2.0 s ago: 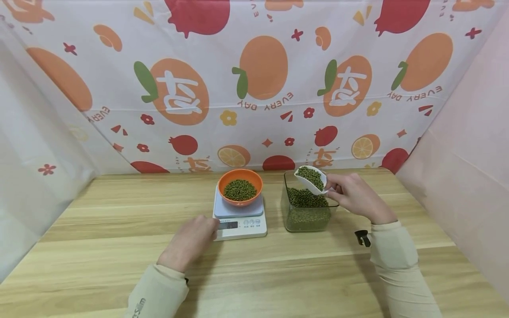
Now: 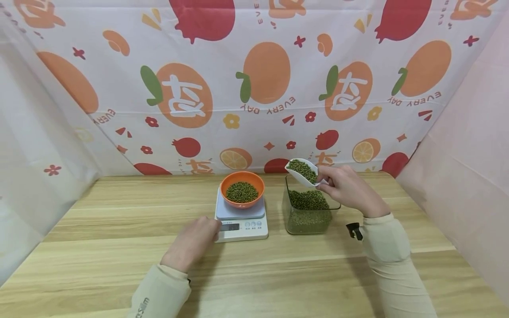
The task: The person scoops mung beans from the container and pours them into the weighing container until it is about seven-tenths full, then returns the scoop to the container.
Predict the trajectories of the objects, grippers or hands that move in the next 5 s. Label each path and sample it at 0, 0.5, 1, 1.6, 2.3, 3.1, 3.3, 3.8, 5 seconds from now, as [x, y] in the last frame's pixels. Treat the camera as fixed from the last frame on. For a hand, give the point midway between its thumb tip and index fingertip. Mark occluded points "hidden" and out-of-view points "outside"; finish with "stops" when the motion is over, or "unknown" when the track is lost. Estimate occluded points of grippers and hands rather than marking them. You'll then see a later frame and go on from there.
white plastic scoop: [302, 172] [296, 171] [288, 169] [281, 167] [273, 167] [266, 170] [264, 171] [261, 173] [256, 181]
right hand: [305, 187] [299, 184] [292, 181] [285, 179] [277, 179] [269, 178] [267, 178] [264, 179] [255, 184]

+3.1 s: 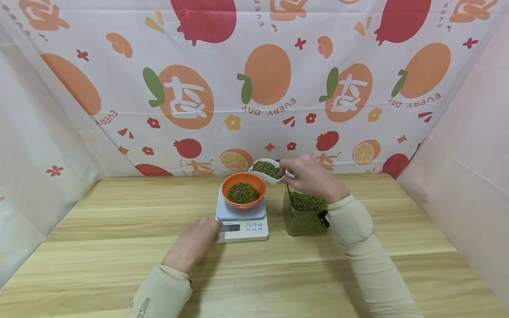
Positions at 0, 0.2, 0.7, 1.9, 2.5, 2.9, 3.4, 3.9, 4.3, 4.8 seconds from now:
white plastic scoop: [267, 170] [265, 171] [262, 174] [257, 182] [259, 181] [262, 176] [265, 174] [263, 174] [264, 174] [270, 168]
right hand: [270, 178] [268, 179] [265, 180] [256, 185] [257, 178] [266, 172] [269, 171] [263, 171] [264, 175] [270, 174]

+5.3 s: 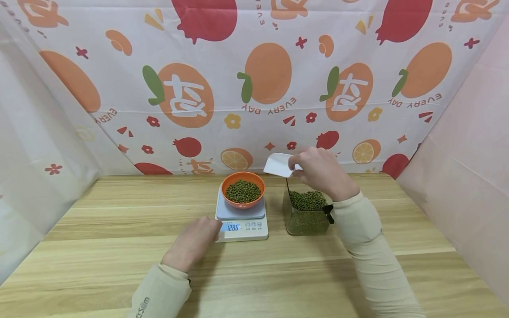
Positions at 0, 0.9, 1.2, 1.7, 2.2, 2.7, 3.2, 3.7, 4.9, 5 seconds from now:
white plastic scoop: [278, 165] [288, 166] [294, 169] [301, 173] [306, 175] [312, 186] [314, 191] [318, 197] [317, 208] [316, 208]
right hand: [278, 174] [290, 173] [297, 174] [302, 174] [306, 178] [310, 184] [311, 186] [313, 187] [310, 197] [309, 197]

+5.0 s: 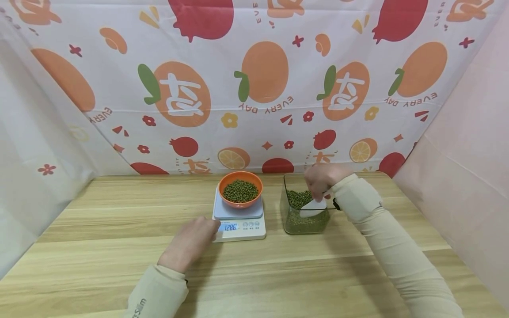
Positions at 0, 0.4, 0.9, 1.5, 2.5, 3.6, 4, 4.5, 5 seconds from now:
white plastic scoop: [313, 208] [309, 209] [309, 210] [306, 211] [299, 207] [296, 201] [296, 200] [295, 198] [296, 196]
right hand: [306, 197] [304, 198] [302, 203] [305, 199] [294, 206] stops

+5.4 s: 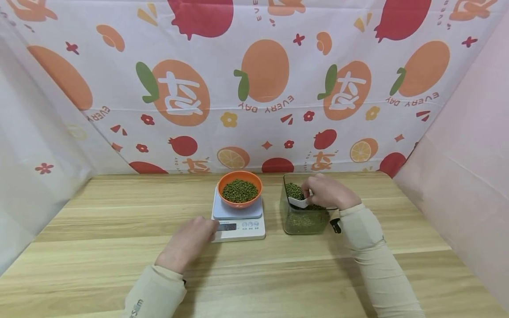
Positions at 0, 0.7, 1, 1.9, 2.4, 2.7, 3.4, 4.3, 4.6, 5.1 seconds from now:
white plastic scoop: [297, 195] [298, 192] [299, 191] [308, 187] [310, 185] [310, 183] [304, 178] [291, 171] [288, 170] [283, 168]
right hand: [295, 203] [297, 199] [300, 197] [308, 199] [311, 198] [311, 197] [306, 191] [294, 185] [292, 184] [287, 181]

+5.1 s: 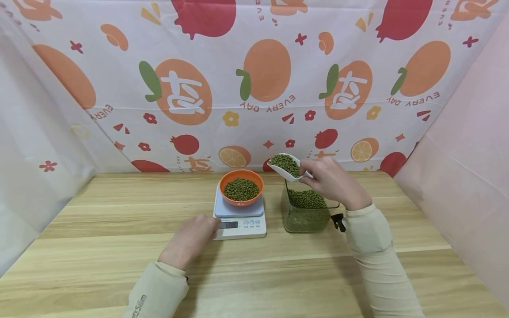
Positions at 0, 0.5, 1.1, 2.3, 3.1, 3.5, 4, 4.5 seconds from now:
white plastic scoop: [285, 167] [278, 166] [272, 170] [261, 173] [255, 176] [251, 179] [255, 181] [261, 177]
right hand: [288, 180] [281, 178] [275, 182] [262, 182] [255, 181] [252, 181] [253, 181] [262, 173]

